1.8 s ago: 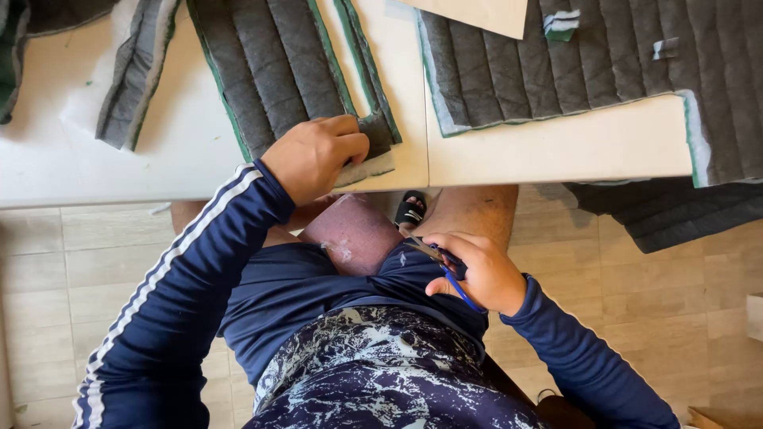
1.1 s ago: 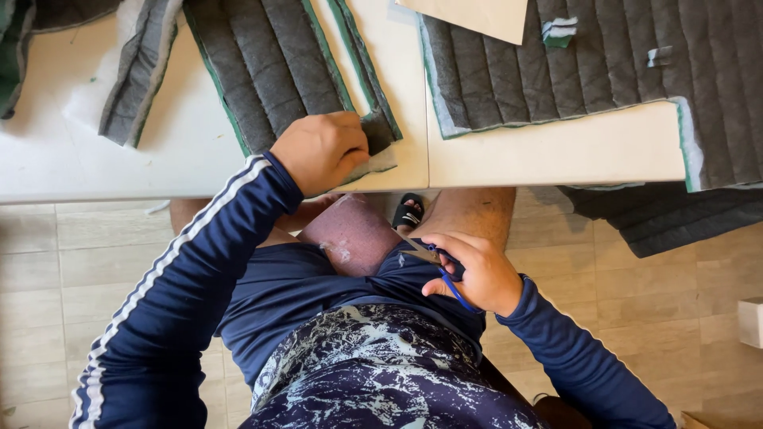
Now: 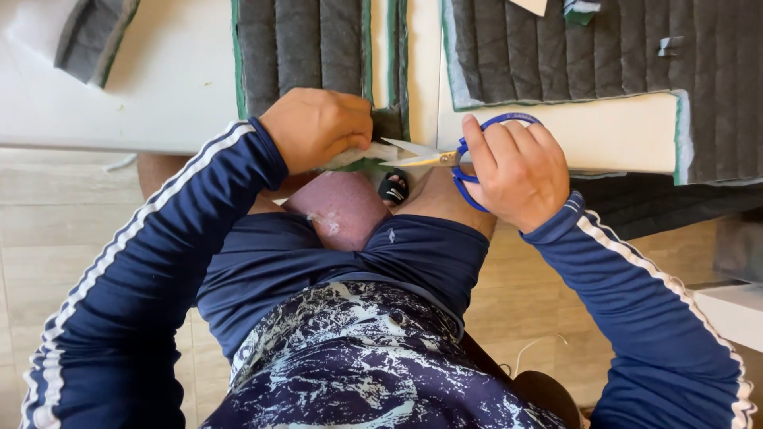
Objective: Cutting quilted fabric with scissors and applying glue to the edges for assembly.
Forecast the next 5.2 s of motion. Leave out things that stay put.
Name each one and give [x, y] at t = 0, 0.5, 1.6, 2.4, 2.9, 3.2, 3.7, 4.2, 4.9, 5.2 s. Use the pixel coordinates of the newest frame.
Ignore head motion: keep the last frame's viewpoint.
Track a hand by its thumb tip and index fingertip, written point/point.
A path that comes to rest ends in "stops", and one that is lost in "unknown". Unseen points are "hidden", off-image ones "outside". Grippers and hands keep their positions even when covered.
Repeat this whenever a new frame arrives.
blue-handled scissors: [459, 157] [447, 156] [446, 163] [441, 161] [425, 161] [417, 161] [420, 163] stops
gray quilted panel with slot: [317, 50] [318, 71] [319, 76] [319, 77] [318, 80] [319, 80] [317, 77] [322, 83] [322, 89] [328, 93]
left hand: [376, 146]/[361, 138] [371, 135]/[361, 137] [348, 136]/[349, 145] [350, 149]/[346, 145] [349, 152]/[342, 148] [352, 152]/[343, 146] [332, 156]/[342, 143] [302, 154]/[318, 148] [314, 146]/[318, 153] [317, 140]/[315, 148]
right hand: [467, 153]/[467, 120] [466, 147]/[458, 123] [473, 160]/[456, 137] [448, 161]/[452, 126] [445, 157]/[438, 123] [434, 149]/[429, 125] [435, 151]/[435, 138] [436, 157]/[434, 141] [436, 152]/[435, 142] [427, 162]/[432, 137]

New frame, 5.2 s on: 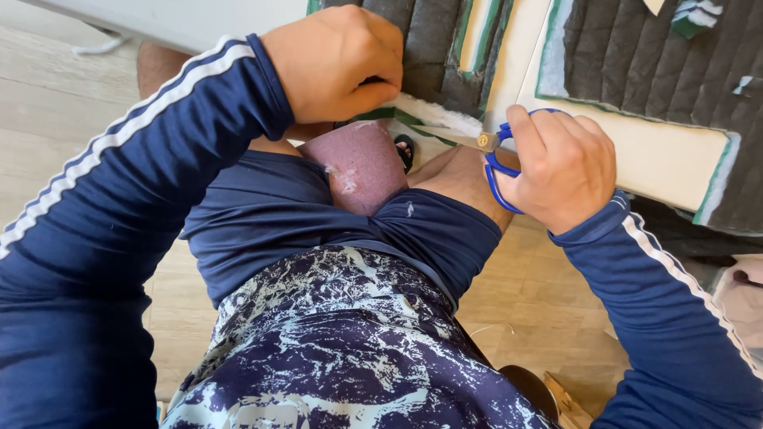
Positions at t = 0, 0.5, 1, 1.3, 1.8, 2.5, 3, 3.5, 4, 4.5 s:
blue-handled scissors: [495, 143] [479, 131] [486, 134] [479, 133] [478, 133] [473, 135] [475, 132] [472, 134] [481, 137] [458, 128]
gray quilted panel with slot: [424, 33] [434, 42] [439, 45] [436, 47] [438, 50] [428, 47] [423, 46] [422, 48] [424, 49] [424, 60]
left hand: [394, 86]/[386, 95] [393, 90]/[388, 86] [393, 120]/[392, 85] [391, 91]/[386, 87] [392, 90]/[386, 86] [351, 82]/[380, 82] [373, 114]/[368, 87] [371, 84]/[364, 89] [365, 87]/[361, 88] [370, 89]/[368, 88]
right hand: [497, 142]/[516, 117] [489, 129]/[504, 101] [498, 130]/[512, 98] [511, 132]/[508, 100] [504, 135]/[503, 94] [501, 143]/[503, 112] [502, 142]/[500, 111] [482, 136]/[496, 110] [485, 136]/[508, 119] [482, 130]/[486, 102]

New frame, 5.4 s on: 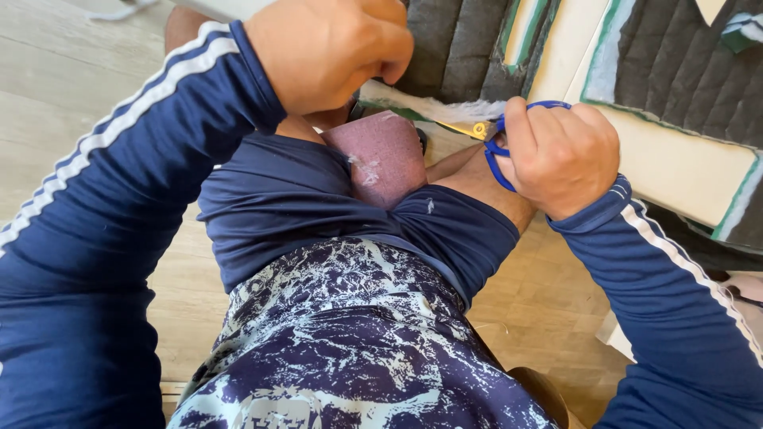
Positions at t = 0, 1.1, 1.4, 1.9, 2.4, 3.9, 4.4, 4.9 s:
blue-handled scissors: [491, 131] [507, 119] [485, 114] [479, 110] [465, 111] [483, 115] [485, 112] [452, 102]
thin white batting strip: hidden [441, 87] [444, 88] [436, 84] [433, 83] [427, 78] [429, 76] [419, 74]
left hand: [364, 69]/[382, 76] [394, 77]/[394, 76] [398, 75]/[394, 72] [402, 74]/[392, 72] [405, 72]/[397, 72] [396, 73]/[391, 67] stops
right hand: [521, 123]/[521, 112] [504, 126]/[543, 94] [505, 122]/[522, 94] [506, 110]/[514, 97] [482, 122]/[500, 72] [508, 127]/[523, 106] [506, 127]/[528, 109] [479, 106]/[498, 98]

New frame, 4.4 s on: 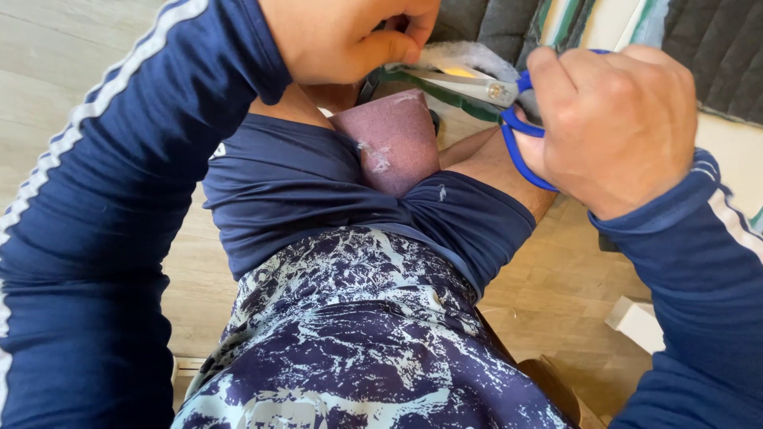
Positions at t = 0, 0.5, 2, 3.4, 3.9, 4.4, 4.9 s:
blue-handled scissors: [507, 94] [470, 82] [509, 133] [555, 206] [534, 211] [525, 207] [585, 177]
gray quilted panel with slot: [489, 21] [483, 16] [480, 2] [480, 2] outside outside outside
thin white batting strip: [447, 54] [437, 52] [240, 22] hidden [162, 143] stops
left hand: [411, 53]/[410, 44] [407, 52]/[405, 42] outside [254, 72]/[293, 59] [513, 64]/[513, 64] [493, 71]/[478, 74] [485, 100]/[479, 72]
right hand: [529, 110]/[556, 91] [500, 87]/[522, 78] [506, 146]/[539, 153] [534, 198]/[555, 187] [514, 209]/[538, 202] [507, 205]/[530, 196] [552, 177]/[609, 146]

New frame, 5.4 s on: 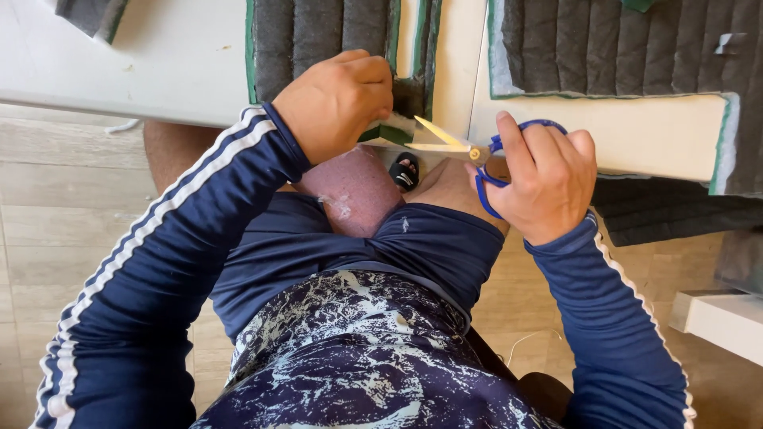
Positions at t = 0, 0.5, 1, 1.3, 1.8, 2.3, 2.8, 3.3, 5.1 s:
blue-handled scissors: [483, 155] [459, 146] [449, 142] [441, 141] [434, 204] [454, 230] [491, 212] [647, 70] [676, 53]
gray quilted panel with slot: [340, 33] [345, 38] [358, 51] [362, 55] [354, 49] outside stops
left hand: [391, 107]/[382, 112] [369, 114]/[377, 116] [352, 103]/[370, 98] [351, 101]/[370, 98] [355, 106]/[369, 100] [398, 135]/[376, 143] [313, 182]/[330, 161] [400, 209]/[404, 208] unknown
right hand: [475, 155]/[504, 117] [481, 143]/[478, 108] [460, 141]/[465, 109] [455, 135]/[460, 112] [439, 195]/[443, 172] [440, 231]/[454, 198] [482, 207]/[493, 171] [637, 101]/[694, 56] [673, 19]/[650, 27]

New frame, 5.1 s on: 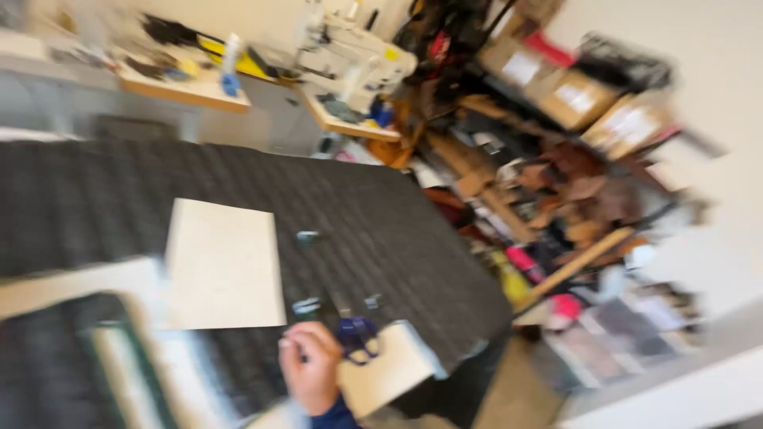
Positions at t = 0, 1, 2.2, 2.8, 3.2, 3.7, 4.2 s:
right hand: [289, 336]/[284, 341] [256, 345]/[251, 353] outside unknown

